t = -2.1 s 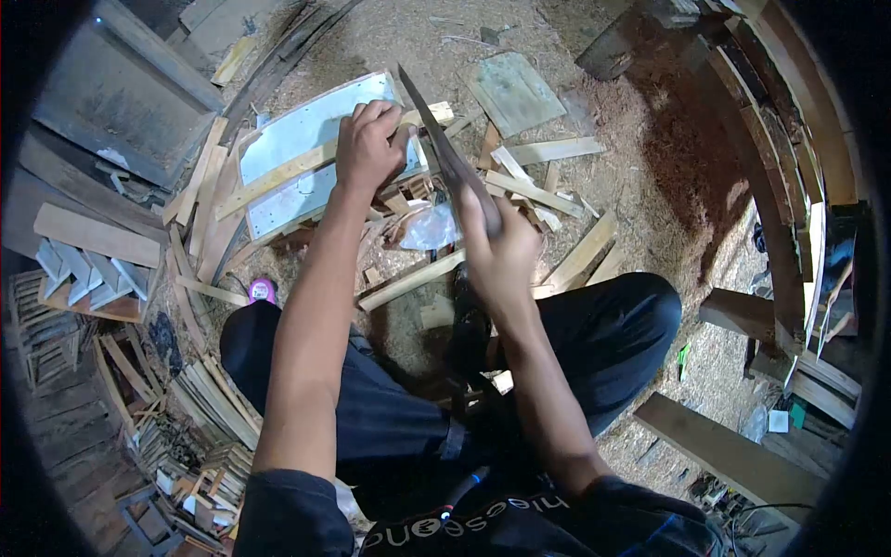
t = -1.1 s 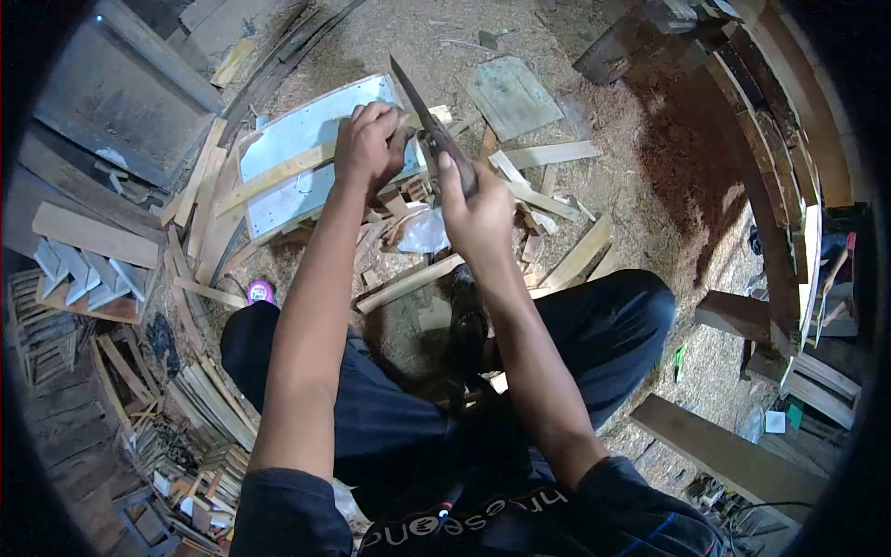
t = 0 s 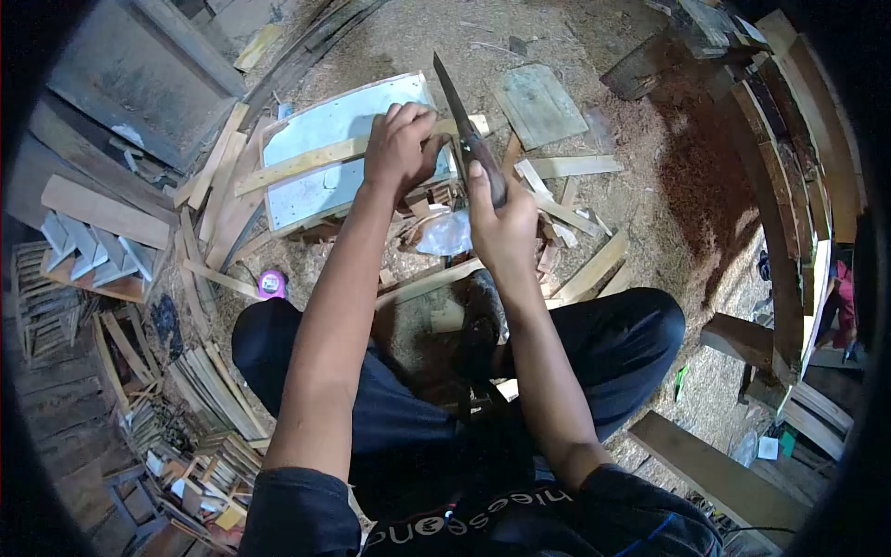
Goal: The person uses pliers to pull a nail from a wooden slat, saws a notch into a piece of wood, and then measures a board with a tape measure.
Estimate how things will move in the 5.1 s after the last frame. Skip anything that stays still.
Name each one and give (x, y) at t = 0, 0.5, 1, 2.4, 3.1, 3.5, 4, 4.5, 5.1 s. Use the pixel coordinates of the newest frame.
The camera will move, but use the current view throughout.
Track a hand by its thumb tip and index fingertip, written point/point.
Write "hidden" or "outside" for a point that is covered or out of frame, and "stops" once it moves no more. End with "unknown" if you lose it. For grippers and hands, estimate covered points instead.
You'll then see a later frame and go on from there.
hand saw with a brown handle: (466, 132) (462, 131) (473, 157) (466, 135) (477, 192) (480, 200) (498, 202) (468, 145) (470, 155)
right hand: (479, 170)/(480, 190) (477, 167)/(471, 198) (502, 204)/(493, 232) (487, 174)/(482, 189) (512, 277)/(496, 304) (503, 286)/(491, 318) (528, 303)/(510, 330) (489, 212)/(477, 248) (500, 220)/(488, 258)

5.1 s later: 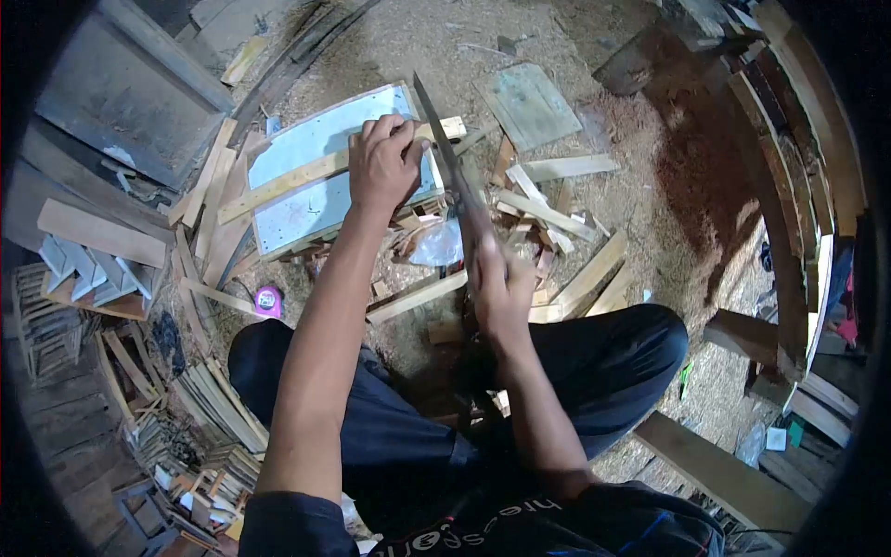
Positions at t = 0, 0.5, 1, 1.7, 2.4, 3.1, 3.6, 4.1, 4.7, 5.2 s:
hand saw with a brown handle: (452, 170) (447, 157) (450, 167) (443, 148) (441, 142) (444, 152) (466, 197) (442, 143) (443, 146) (455, 177)
right hand: (486, 238)/(475, 277) (481, 226)/(468, 261) (480, 228)/(469, 265) (477, 211)/(467, 245) (473, 202)/(464, 243) (466, 206)/(458, 240) (489, 269)/(480, 300) (470, 204)/(459, 240) (479, 196)/(462, 216) (485, 243)/(471, 274)

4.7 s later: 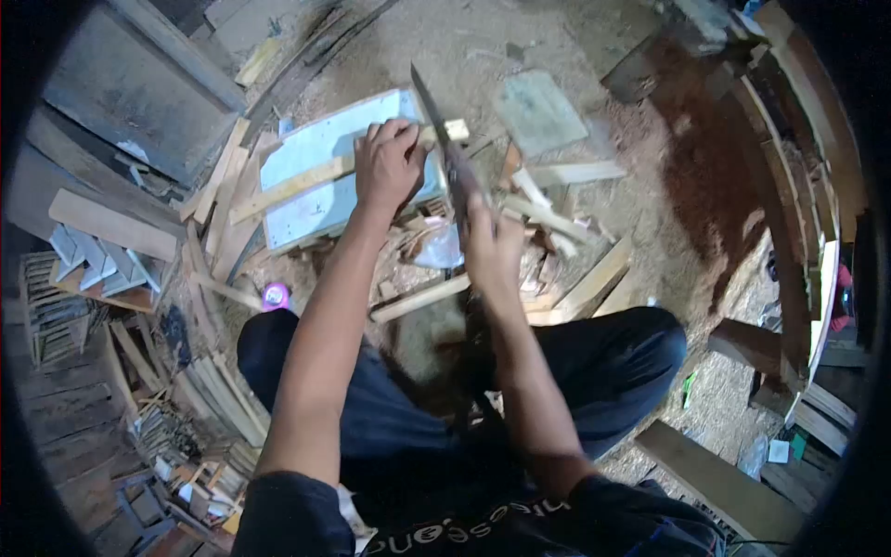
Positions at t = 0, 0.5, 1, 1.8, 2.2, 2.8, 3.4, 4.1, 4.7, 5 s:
hand saw with a brown handle: (447, 149) (457, 180) (482, 208) (436, 150) (369, 136) (382, 136) stops
pale wooden slat: (347, 163) (347, 165) (333, 169) (343, 187) (347, 285) (376, 304) (410, 283) (410, 250) (349, 248) (357, 257)
left hand: (426, 145)/(419, 129) (424, 147)/(418, 132) (426, 147)/(421, 128) (359, 191)/(357, 170) (288, 243)/(317, 224) (344, 252)/(374, 242) (425, 235)/(449, 229) (418, 267)/(424, 246) (305, 241)/(319, 221) (304, 247)/(318, 237)
right hand: (480, 198)/(464, 217) (485, 243)/(472, 272) (500, 267)/(488, 294) (436, 256)/(455, 236) (396, 207)/(407, 189) (372, 254)/(368, 236) (454, 238)/(454, 229) (487, 204)/(477, 195) (366, 305)/(360, 285) (355, 301)/(351, 291)

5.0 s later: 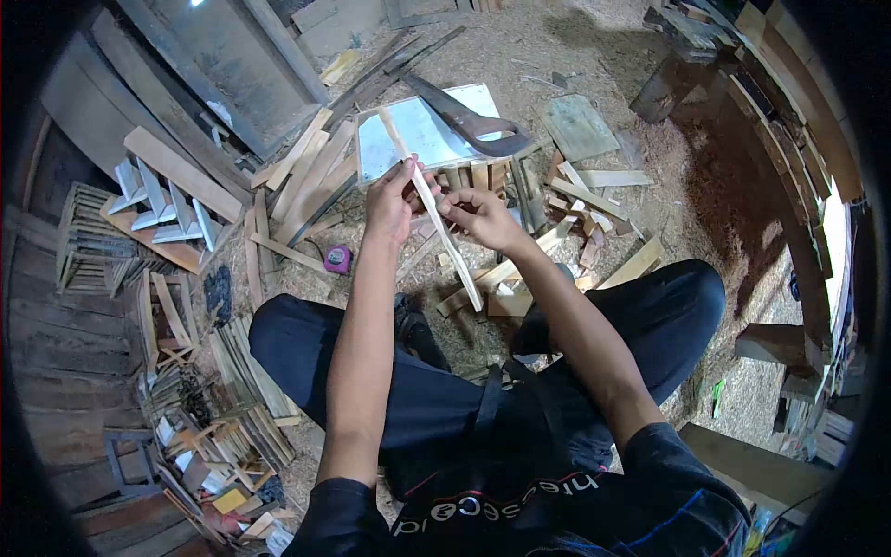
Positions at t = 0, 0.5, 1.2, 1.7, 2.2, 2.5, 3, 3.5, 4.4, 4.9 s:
pale wooden slat: (432, 206) (383, 163) (428, 147) (448, 148) (455, 148) (467, 147) stops
left hand: (408, 161)/(416, 161) (329, 161)/(335, 150) (409, 160)/(400, 138) (432, 155)/(426, 142) (440, 159)/(434, 142) (452, 161)/(446, 145) (500, 241)/(499, 232) (498, 258)/(496, 253) (353, 266)/(347, 261) (346, 262)/(326, 255)
right hand: (441, 209)/(436, 205) (456, 187)/(457, 159) (501, 150)/(498, 128) (516, 145)/(518, 129) (532, 152)/(531, 129) (520, 165)/(521, 153) (531, 244)/(533, 234) (526, 260)/(528, 251) (413, 268)/(409, 254) (378, 250)/(372, 243)

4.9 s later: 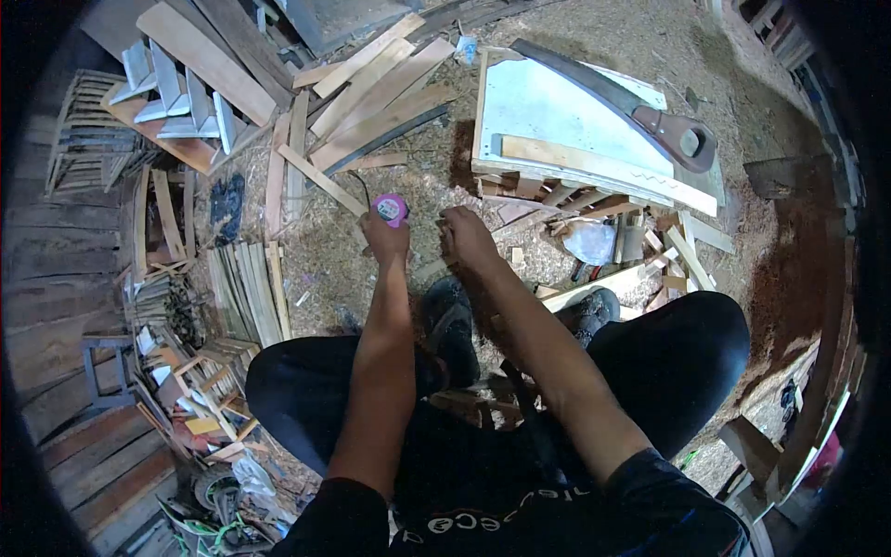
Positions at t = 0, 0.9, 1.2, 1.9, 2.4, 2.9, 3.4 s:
pink and blue tape measure: (390, 210) (400, 217) (496, 171) (690, 184) (690, 186) (690, 184) (677, 224)
left hand: (399, 220)/(375, 204) (375, 203)/(385, 205) (457, 162)/(454, 166) (508, 134)/(495, 145) (512, 140)/(499, 139) (513, 142)/(504, 121) (608, 199)/(600, 187)
right hand: (450, 227)/(443, 214) (407, 242)/(412, 197) (511, 202)/(489, 140) (697, 198)/(687, 170) (704, 200)/(693, 175) (704, 198)/(693, 173) (683, 241)/(681, 212)

